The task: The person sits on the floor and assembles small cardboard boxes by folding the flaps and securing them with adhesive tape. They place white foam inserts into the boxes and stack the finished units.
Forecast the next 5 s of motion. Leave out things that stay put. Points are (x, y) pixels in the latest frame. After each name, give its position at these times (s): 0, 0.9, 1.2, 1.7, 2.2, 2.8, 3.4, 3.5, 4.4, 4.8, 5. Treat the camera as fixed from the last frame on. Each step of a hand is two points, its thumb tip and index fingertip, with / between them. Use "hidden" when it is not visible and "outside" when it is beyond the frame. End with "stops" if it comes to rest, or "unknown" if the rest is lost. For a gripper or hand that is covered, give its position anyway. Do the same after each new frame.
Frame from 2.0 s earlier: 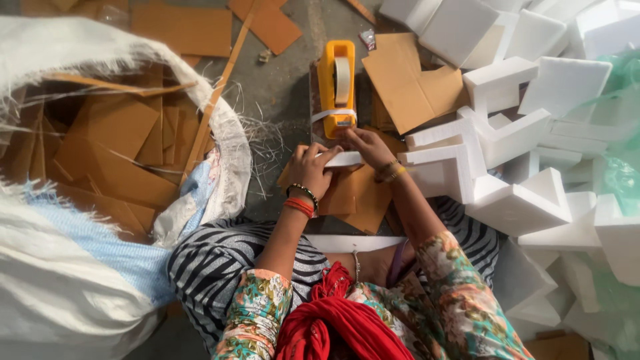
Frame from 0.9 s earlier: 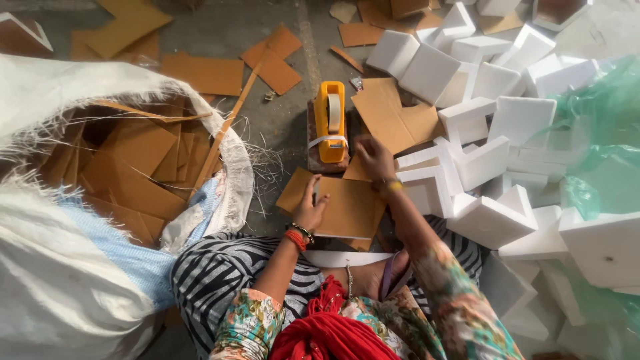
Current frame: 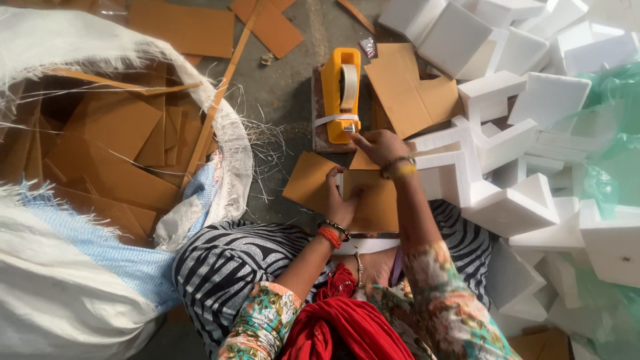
foam corner covered with brown cardboard: (370, 200) (429, 273) (479, 116) hidden hidden hidden hidden hidden hidden hidden hidden
white foam corner insert: (440, 177) (440, 177) (440, 177) (435, 183) (392, 192) (370, 199) (368, 197) (370, 208) (369, 200) (357, 212) (356, 204)
L-shaped brown cardboard cutout: (408, 95) (408, 95) (408, 95) (408, 95) (408, 95) (408, 95) (454, 102) (419, 142) (496, 127) (382, 186) (377, 180)
left hand: (360, 190)/(343, 170) (402, 302)/(426, 264) (347, 213)/(347, 203) (319, 190)/(310, 179) (310, 188)/(291, 161) (355, 204)/(347, 168) (350, 199)/(348, 166) (353, 197)/(348, 169) (346, 200)/(348, 164) (342, 200)/(339, 176) (338, 200)/(340, 169)
right hand: (355, 143)/(364, 152) (435, 234)/(417, 230) (483, 175)/(481, 171) (449, 179)/(465, 142) (417, 179)/(420, 155) (383, 161)/(387, 143) (472, 152)/(476, 138) (456, 174)/(460, 158) (468, 173)/(481, 157) (403, 221)/(403, 204) (396, 212)/(388, 186)

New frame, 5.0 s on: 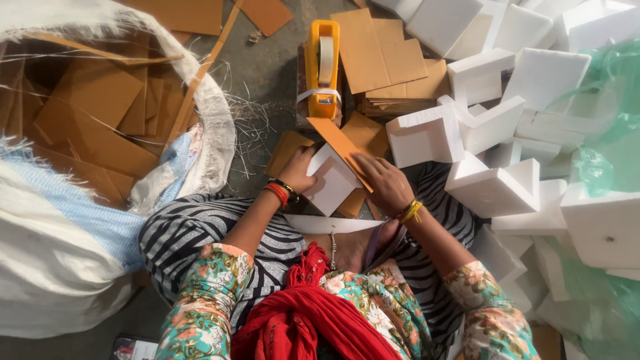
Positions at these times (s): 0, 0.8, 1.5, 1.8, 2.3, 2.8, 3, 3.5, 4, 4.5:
white foam corner insert: (331, 180) (330, 175) (346, 160) (332, 169) (329, 164) (321, 146) (321, 143) (324, 142) (336, 151) (317, 120)
L-shaped brown cardboard cutout: (343, 150) (338, 171) (342, 180) (329, 191) (328, 187) (319, 175) (318, 170) (317, 171) (326, 176) (314, 148)
left hand: (315, 175)/(319, 145) (322, 163)/(326, 142) (332, 169)/(329, 134) (309, 175)/(321, 137) (307, 177)/(318, 137) (317, 149)/(316, 134) (317, 149)/(318, 134) (303, 152)/(319, 132) (309, 156)/(333, 146) (280, 139)/(280, 119)
right hand: (362, 185)/(353, 157) (346, 208)/(326, 179) (331, 221)/(329, 185) (377, 199)/(372, 196) (350, 172)/(355, 171) (350, 90)/(347, 95) (335, 100)/(337, 113) (334, 153)/(346, 132) (347, 144)/(347, 142) (352, 156)/(353, 145)

